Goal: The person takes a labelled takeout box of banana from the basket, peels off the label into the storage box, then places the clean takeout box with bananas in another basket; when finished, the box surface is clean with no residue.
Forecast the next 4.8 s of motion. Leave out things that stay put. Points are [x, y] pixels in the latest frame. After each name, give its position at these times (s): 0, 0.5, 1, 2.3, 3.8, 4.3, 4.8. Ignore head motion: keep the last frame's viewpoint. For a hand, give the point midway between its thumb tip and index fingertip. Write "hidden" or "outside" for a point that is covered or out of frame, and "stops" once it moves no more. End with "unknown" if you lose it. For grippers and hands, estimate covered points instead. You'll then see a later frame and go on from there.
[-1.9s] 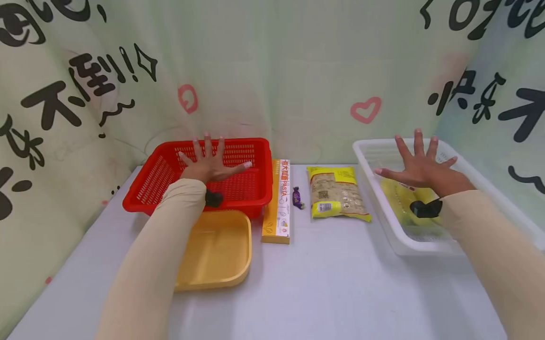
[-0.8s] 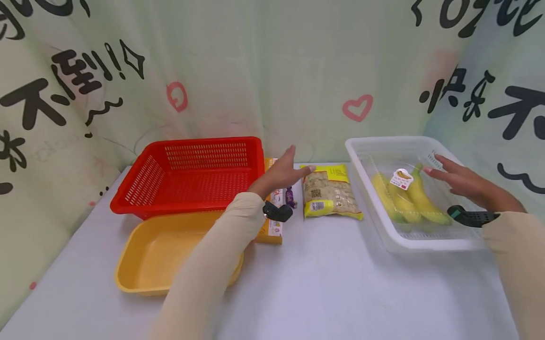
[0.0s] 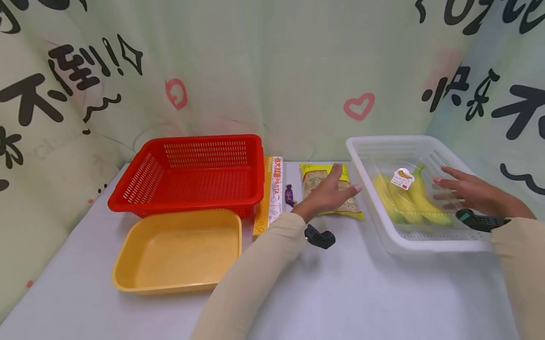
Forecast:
clear plastic box of bananas: [409, 195] [409, 195] [409, 195] [418, 183] [364, 190] [350, 200] [329, 218]
white banana sticker label: [403, 179] [403, 179] [402, 179] [418, 166] [360, 173] [343, 185] [322, 211]
left hand: [358, 173] [376, 179] [379, 183] [378, 185] [325, 153] [317, 173] [295, 198]
right hand: [438, 174] [434, 182] [432, 184] [448, 159] [384, 150] [363, 158] [342, 177]

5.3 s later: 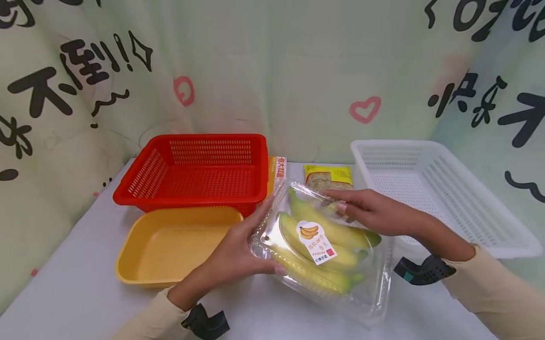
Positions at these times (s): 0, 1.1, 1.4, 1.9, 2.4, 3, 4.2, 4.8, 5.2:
clear plastic box of bananas: [322, 249] [318, 278] [316, 279] [311, 273] stops
white banana sticker label: [316, 242] [315, 274] [312, 276] [306, 267] [306, 267] [307, 268] [308, 269] stops
left hand: [288, 228] [288, 263] [287, 266] [280, 261] stops
right hand: [335, 202] [325, 230] [322, 232] [319, 222] [307, 236] [294, 251] [300, 254] [302, 252] [304, 252]

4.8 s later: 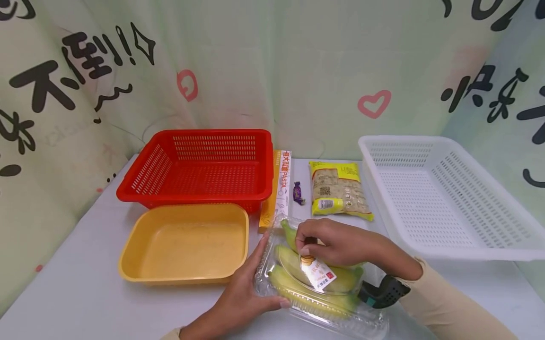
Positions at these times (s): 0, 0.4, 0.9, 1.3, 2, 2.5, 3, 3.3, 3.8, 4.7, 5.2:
right hand: [308, 252] [310, 252] [312, 253] [313, 251] [318, 247] [319, 246] [322, 244] [324, 244] [326, 242] [329, 242] [326, 246]

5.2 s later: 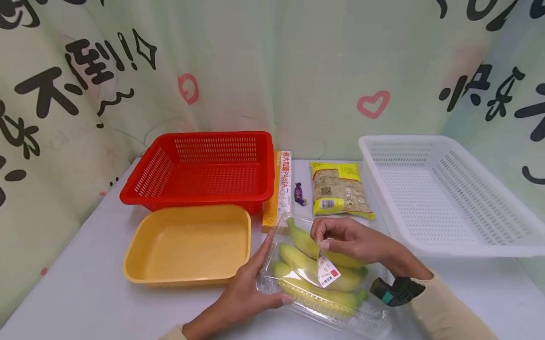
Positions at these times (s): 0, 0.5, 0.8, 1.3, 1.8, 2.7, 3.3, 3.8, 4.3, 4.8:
white banana sticker label: [326, 270] [325, 271] [325, 272] [327, 274] [327, 273] [330, 269] [333, 265] [367, 226] [346, 227] [335, 234]
right hand: [327, 246] [325, 250] [317, 255] [324, 264] [324, 262] [328, 257] [330, 252] [378, 209] [360, 217] [342, 213]

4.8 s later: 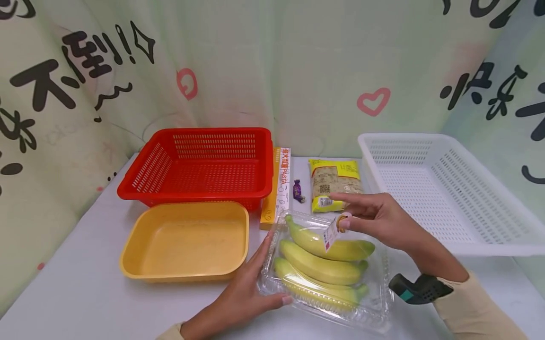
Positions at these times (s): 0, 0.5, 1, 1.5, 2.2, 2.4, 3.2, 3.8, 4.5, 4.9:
white banana sticker label: [333, 232] [313, 228] [294, 230] [265, 233] [235, 233] [234, 235] [230, 247] [222, 242] [228, 238] [226, 235]
left hand: [290, 259] [288, 266] [238, 252] [166, 227] [154, 244] [158, 245] stops
right hand: [341, 211] [333, 221] [311, 215] [282, 220] [253, 219] [251, 221] [240, 234] [235, 232] [235, 230] [235, 223]

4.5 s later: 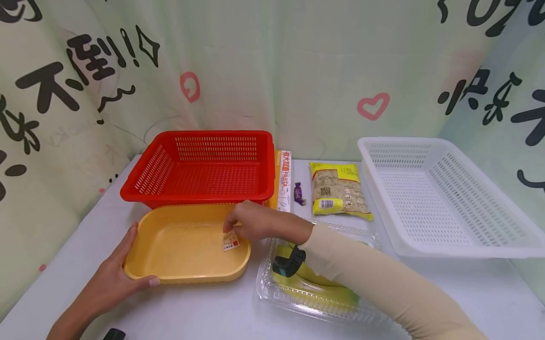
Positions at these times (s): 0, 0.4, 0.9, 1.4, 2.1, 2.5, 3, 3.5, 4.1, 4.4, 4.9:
clear plastic box of bananas: [318, 273] [318, 273] [318, 273] [318, 273] [318, 273] [318, 273] [318, 273] [318, 273] [320, 268] [319, 264] [315, 246]
left hand: [159, 247] [160, 248] [159, 248] [159, 246] [195, 227] [226, 234] [256, 249] [282, 266] [288, 264] [287, 262] [280, 248]
right hand: [237, 232] [236, 225] [243, 219] [265, 213] [309, 223] [336, 231] [371, 253] [385, 271] [381, 275] [379, 270] [378, 255]

